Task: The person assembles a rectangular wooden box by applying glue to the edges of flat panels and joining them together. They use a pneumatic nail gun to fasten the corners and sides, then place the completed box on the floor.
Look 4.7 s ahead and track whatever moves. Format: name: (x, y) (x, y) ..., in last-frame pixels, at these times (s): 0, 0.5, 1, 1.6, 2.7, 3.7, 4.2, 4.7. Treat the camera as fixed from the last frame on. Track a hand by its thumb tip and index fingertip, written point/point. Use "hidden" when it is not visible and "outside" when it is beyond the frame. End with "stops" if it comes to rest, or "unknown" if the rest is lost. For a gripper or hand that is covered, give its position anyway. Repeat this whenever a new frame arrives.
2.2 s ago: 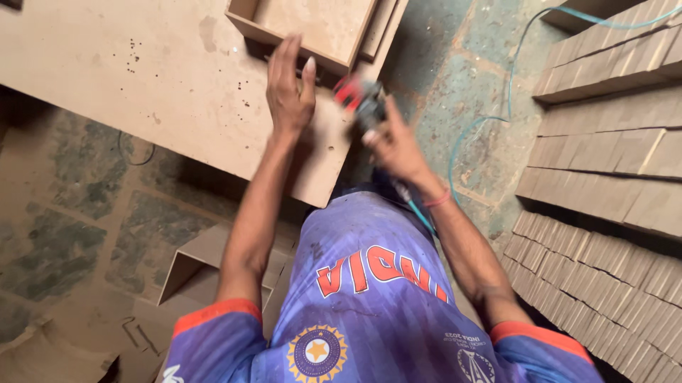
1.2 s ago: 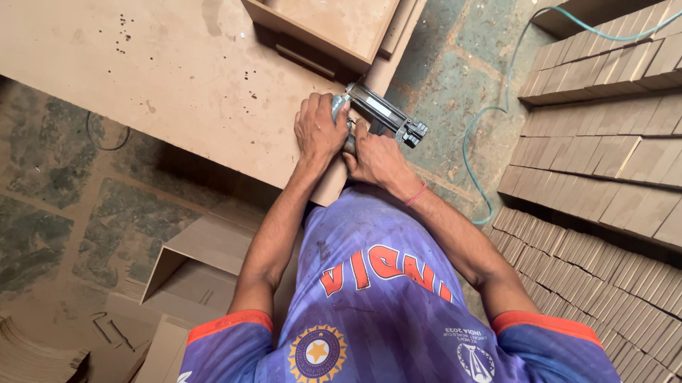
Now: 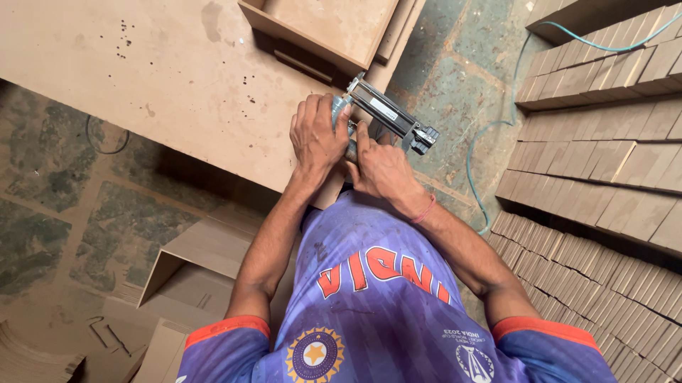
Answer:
pneumatic nail gun: (375, 120) (379, 127) (446, 129) outside outside stops
assembled wooden box: (320, 27) (320, 27) outside (291, 17) (284, 84) (133, 261) (155, 271) (145, 279)
left hand: (347, 108)/(333, 97) (353, 116)/(339, 101) (363, 117)/(351, 76) (315, 132)/(309, 92) (329, 171)/(324, 167) (171, 224)/(155, 231) (195, 229)/(181, 237) (189, 234)/(178, 243)
right hand: (352, 166)/(366, 121) (354, 171)/(372, 125) (461, 155)/(485, 105) outside outside (122, 168)/(65, 152) unknown

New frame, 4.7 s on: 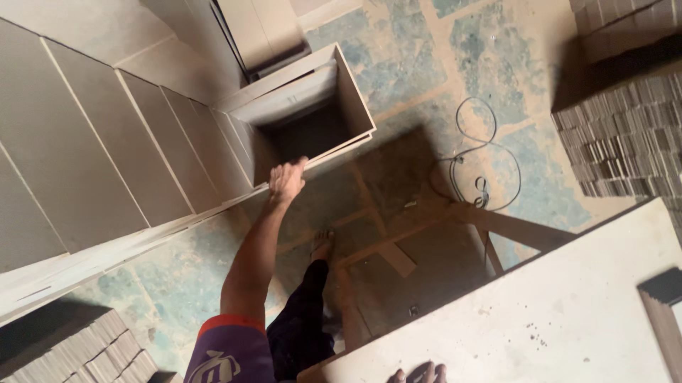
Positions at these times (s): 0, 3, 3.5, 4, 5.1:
assembled wooden box: (298, 115) outside stops
short wooden panel with printed text: hidden outside outside (396, 341) outside
short plain wooden panel: hidden outside outside (394, 338) outside
right hand: (399, 365)/(425, 359) outside outside outside outside

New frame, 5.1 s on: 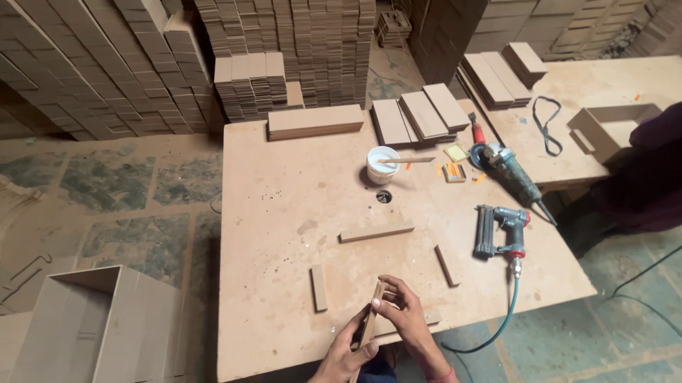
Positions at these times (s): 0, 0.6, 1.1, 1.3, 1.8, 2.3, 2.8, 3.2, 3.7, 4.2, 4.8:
short wooden panel with printed text: (370, 319) (414, 296) (406, 277) (377, 274) (335, 325) (352, 291) (345, 278) (351, 252) (352, 251) (357, 254) (352, 249)
short plain wooden panel: (365, 318) (410, 295) (402, 277) (374, 274) (332, 327) (349, 292) (341, 280) (347, 252) (348, 252) (353, 254) (354, 250)
wooden glue spreader stick: (406, 161) (406, 161) (406, 161) (406, 161) (411, 152) (409, 156) (406, 183) (375, 228) (375, 263) (376, 220) (400, 229)
left hand: (375, 345)/(370, 306) (432, 328)/(405, 288) (417, 303)/(399, 269) (394, 298)/(373, 271) (360, 344)/(334, 322) (373, 315)/(350, 289) (361, 304)/(343, 276) (360, 285)/(355, 253) (362, 283)/(354, 246) (362, 287)/(362, 248) (350, 276)/(350, 233)
right hand: (375, 303)/(379, 277) (415, 290)/(414, 264) (416, 258)/(408, 233) (415, 182)/(409, 165) (418, 159)/(414, 154) (409, 161)/(409, 160) (408, 188)/(402, 187) (389, 242)/(376, 230) (391, 272)/(383, 254) (388, 235)/(383, 219) (412, 244)/(399, 229)

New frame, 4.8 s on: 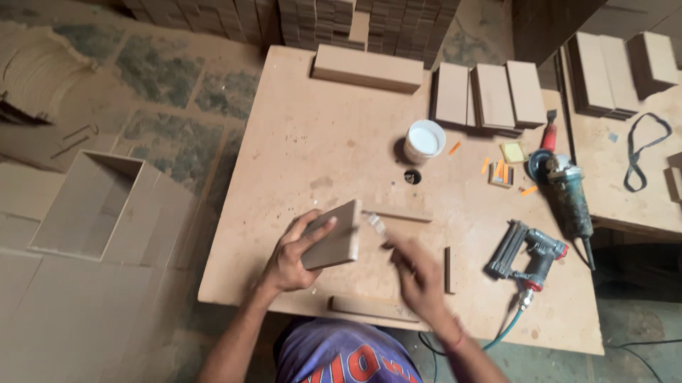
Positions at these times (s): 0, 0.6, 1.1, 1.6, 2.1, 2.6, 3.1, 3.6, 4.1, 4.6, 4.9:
short wooden panel with printed text: (330, 236) (331, 248) (332, 249) (282, 237) (296, 225) (296, 222) (298, 222) (294, 218) (344, 213) (360, 248) (354, 246)
short plain wooden panel: (332, 238) (333, 250) (334, 251) (282, 234) (296, 222) (296, 219) (298, 219) (294, 215) (339, 213) (362, 250) (356, 248)
wooden glue spreader stick: (388, 235) (392, 284) (409, 215) (373, 255) (359, 229) (352, 260) (377, 227) (360, 261) (397, 218) (407, 213) (386, 186)
left hand: (320, 261)/(333, 220) (311, 271)/(345, 232) (313, 272)/(351, 234) (286, 250)/(293, 212) (280, 222)/(296, 194) (278, 222)/(291, 191) (281, 221)/(293, 189) (280, 216)/(290, 185) (353, 234)/(324, 204) (332, 255)/(328, 222) (333, 261)/(337, 255)
right hand: (396, 256)/(387, 236) (424, 303)/(404, 283) (429, 243)/(417, 222) (381, 275)/(373, 255) (361, 252)/(362, 228) (375, 284)/(358, 260) (392, 251)/(382, 227) (373, 288)/(361, 264) (366, 240)/(390, 227) (384, 219)/(401, 204) (384, 192)/(382, 194)

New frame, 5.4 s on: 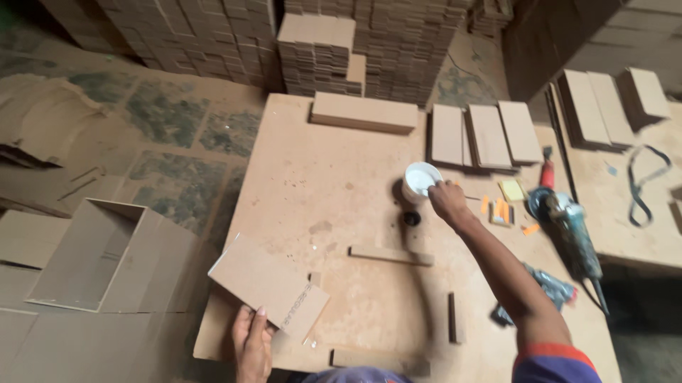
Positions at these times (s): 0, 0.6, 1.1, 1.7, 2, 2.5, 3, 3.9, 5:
short wooden panel with printed text: (269, 287) (302, 247) (328, 248) (329, 248) (328, 247) (325, 244) (281, 293) (395, 295) (459, 304)
short plain wooden panel: (269, 290) (303, 250) (328, 252) (329, 250) (328, 249) (328, 246) (288, 292) (344, 279) (306, 294)
wooden glue spreader stick: (442, 194) (411, 235) (389, 271) (403, 250) (409, 244) (388, 294) (454, 169) (458, 172) (458, 172)
left hand: (262, 310)/(265, 300) (292, 267)/(292, 259) (317, 263)/(318, 260) (315, 260)/(317, 256) (316, 261)/(317, 258) (318, 258)/(317, 252) (297, 315)/(290, 307) (333, 296)/(332, 294) (314, 308)/(309, 292)
right hand: (436, 194)/(435, 194) (419, 237)/(408, 230) (392, 284)/(393, 266) (409, 272)/(408, 253) (415, 267)/(414, 249) (403, 312)/(390, 293) (443, 175)/(439, 169) (408, 304)/(402, 302) (461, 298)/(468, 300)

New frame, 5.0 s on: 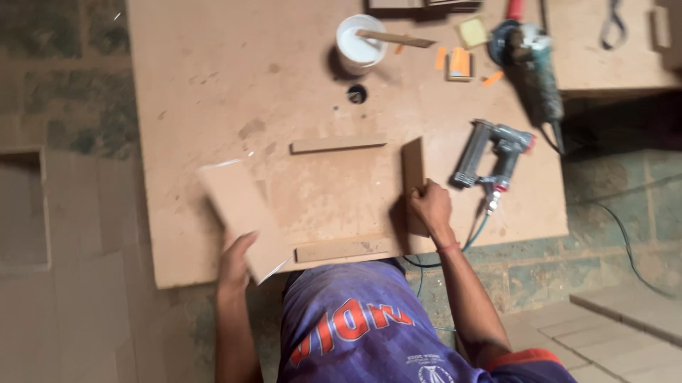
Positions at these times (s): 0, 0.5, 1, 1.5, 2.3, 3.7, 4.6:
short plain wooden panel: (244, 218) (261, 198) (267, 197) (274, 196) (270, 215) (272, 208) (271, 203)
long wooden panel: outside outside outside outside (364, 141) (345, 151) (341, 151)
left hand: (253, 232)/(249, 214) (269, 210)/(254, 178) (275, 213)/(253, 185) (286, 215)/(262, 190) (281, 191)/(261, 161) (271, 182)/(262, 153) (269, 179)/(265, 148)
right hand: (414, 190)/(422, 190) (424, 155)/(448, 142) outside outside (374, 147)/(372, 140) (355, 155)/(344, 150) (417, 172)/(419, 140)

